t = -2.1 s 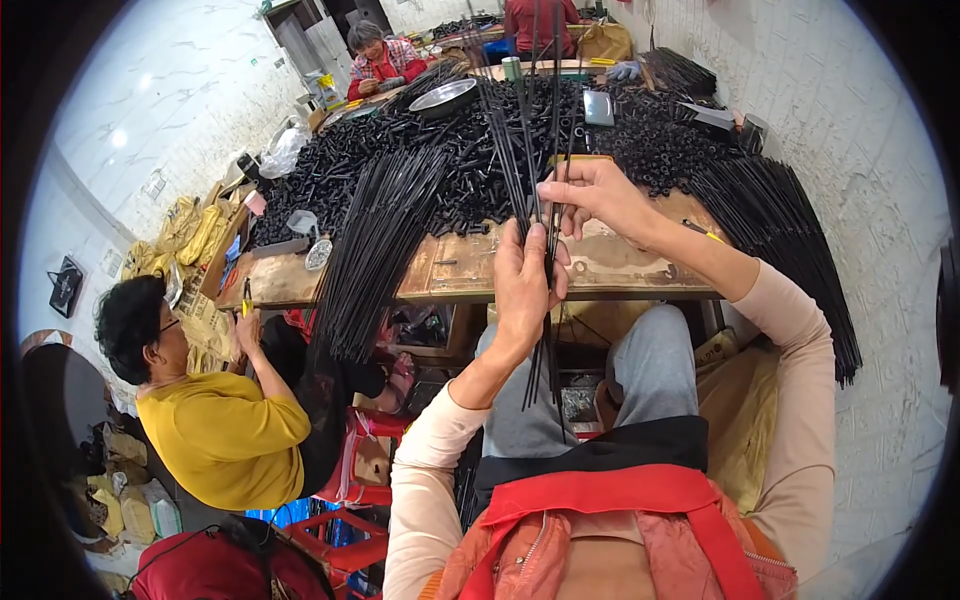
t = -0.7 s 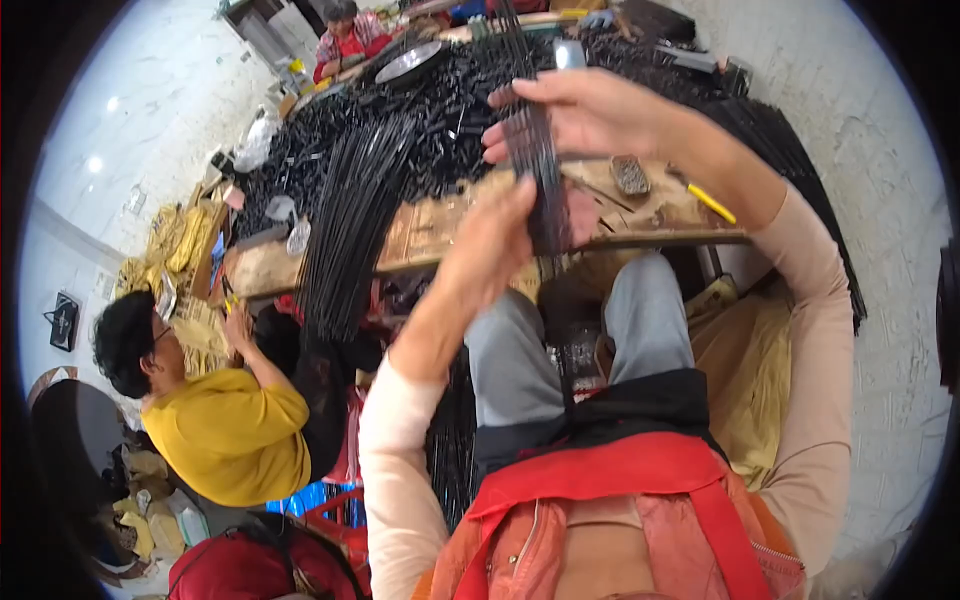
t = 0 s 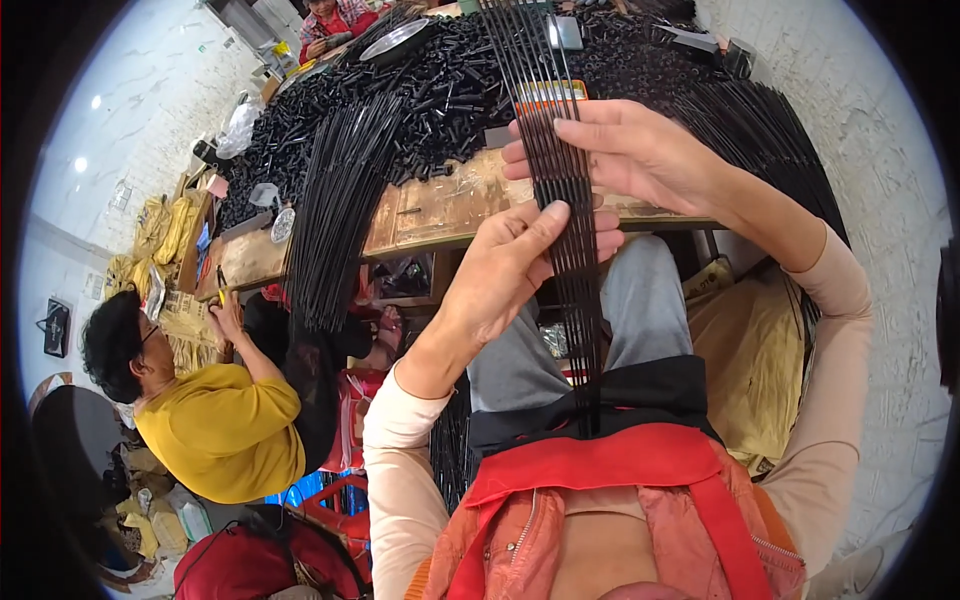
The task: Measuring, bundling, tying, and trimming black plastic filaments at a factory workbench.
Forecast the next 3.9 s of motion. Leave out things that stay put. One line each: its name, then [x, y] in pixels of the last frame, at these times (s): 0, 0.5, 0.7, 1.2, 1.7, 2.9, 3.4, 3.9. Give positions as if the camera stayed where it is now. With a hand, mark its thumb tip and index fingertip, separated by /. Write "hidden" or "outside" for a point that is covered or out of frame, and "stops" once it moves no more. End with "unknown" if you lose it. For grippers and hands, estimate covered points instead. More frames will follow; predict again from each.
bundle of black rods: [567, 217] [564, 221] [562, 220] [555, 190] [590, 195] [568, 134] [543, 190] [541, 190]
single black rod: hidden hidden [589, 178] [739, 50] hidden hidden hidden hidden
left hand: [558, 202]/[591, 205] [564, 216]/[591, 211] [572, 222]/[589, 221] [549, 219]/[590, 213] [580, 197]/[609, 199] [511, 101]/[529, 105] [505, 190]/[519, 190] [536, 173]/[535, 153]
right hand: [561, 122]/[516, 132] [561, 150]/[534, 170] [584, 178]/[571, 198] [750, 78]/[744, 80] [668, 75]/[644, 80] [561, 161]/[546, 160] [541, 212]/[530, 205] [542, 228]/[531, 218]

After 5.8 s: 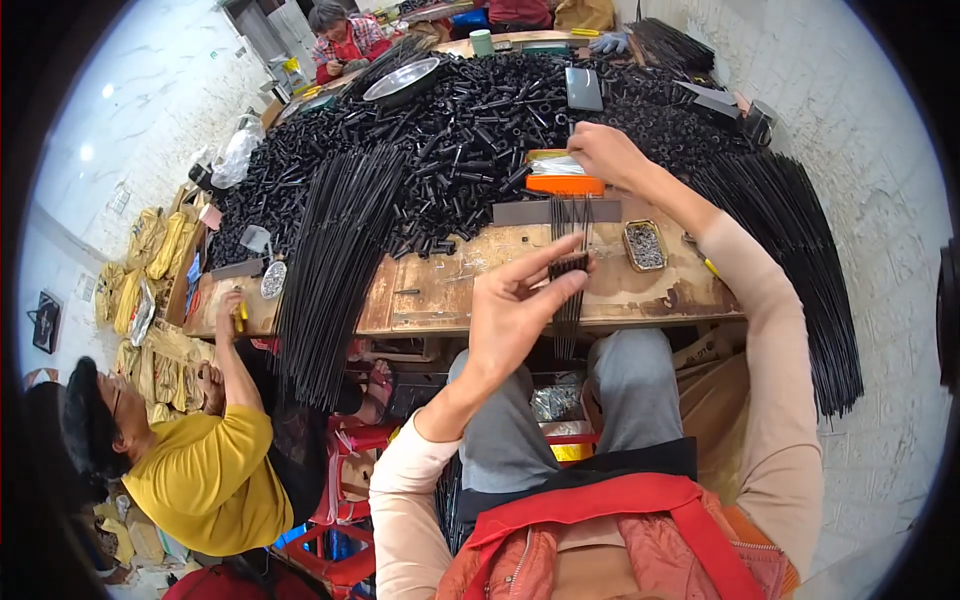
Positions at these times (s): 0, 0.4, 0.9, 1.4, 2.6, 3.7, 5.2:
bundle of black rods: [570, 270] [569, 286] [565, 294] [569, 301] [568, 273] hidden hidden
thin silver wire: hidden [593, 242] [587, 247] [582, 250] [554, 347] hidden hidden
left hand: [581, 280]/[580, 237] [572, 260]/[577, 233] [564, 259]/[572, 238] [575, 268]/[580, 242] [581, 334]/[595, 277] unknown
right hand: [580, 154]/[574, 150] [648, 265]/[603, 239] [648, 262]/[601, 235] [644, 260]/[626, 239] [571, 155]/[571, 157] [596, 198]/[582, 190] [590, 198]/[575, 190]

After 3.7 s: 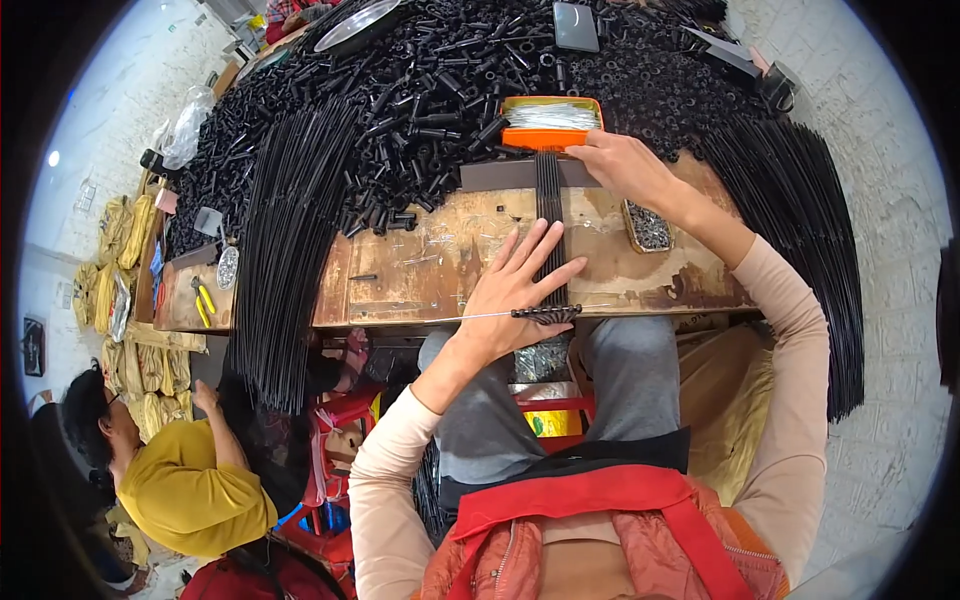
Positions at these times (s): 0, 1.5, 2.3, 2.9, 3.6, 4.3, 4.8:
bundle of black rods: hidden hidden [552, 249] [552, 249] [550, 257] [548, 285] [549, 290]
thin silver wire: hidden hidden [535, 286] [533, 293] [531, 336] [490, 410] [502, 419]
right hand: [589, 160]/[572, 149] [581, 160]/[564, 150] [596, 152]/[588, 147] [571, 153]/[564, 145] [554, 109]/[549, 105] [592, 160]/[575, 149] [585, 162]/[565, 152]

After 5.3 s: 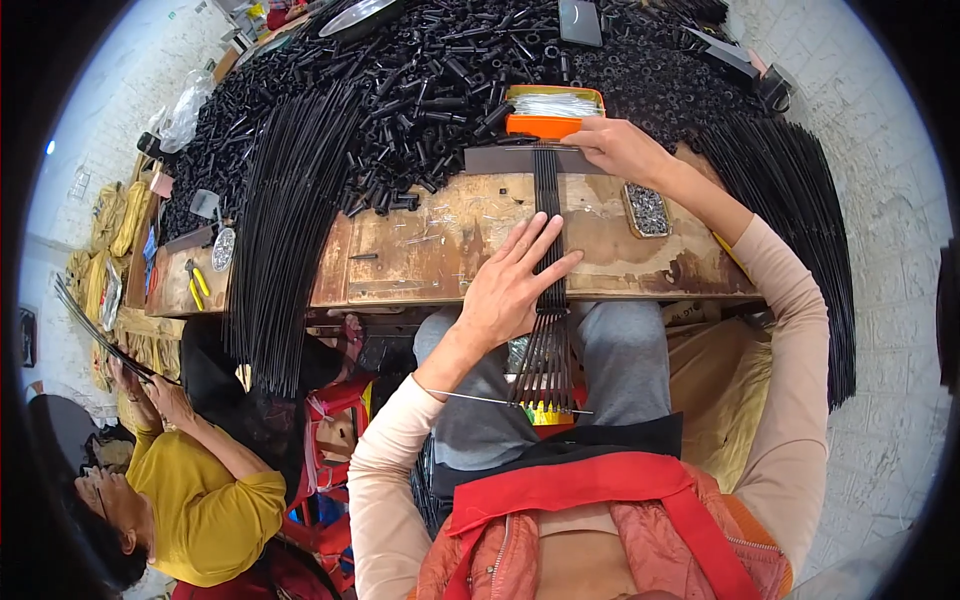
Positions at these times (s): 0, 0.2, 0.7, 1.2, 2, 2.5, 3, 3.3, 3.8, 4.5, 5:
bundle of black rods: [550, 273] [548, 274] [549, 274] [549, 273] [584, 200] [669, 374] [723, 411] [600, 360] [584, 368] [581, 357] [588, 352]
thin silver wire: [510, 402] [507, 403] [512, 399] [516, 394] hidden hidden [718, 462] [622, 418] [550, 383] [556, 380] hidden
right hand: [589, 151]/[568, 139] [583, 145]/[567, 139] [572, 145]/[567, 139] [585, 140]/[581, 131] [567, 268]/[546, 274] unknown

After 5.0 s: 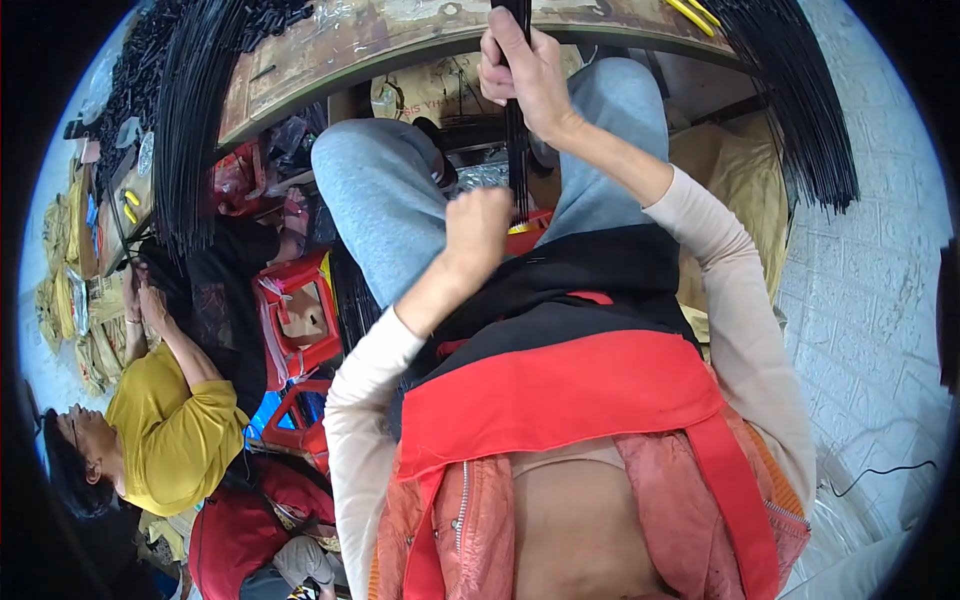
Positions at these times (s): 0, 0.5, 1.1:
left hand: [506, 213]/[502, 206] [537, 215]/[535, 208] [420, 187]/[422, 153]
right hand: [499, 11]/[500, 63] outside/[504, 50] [489, 54]/[494, 99]

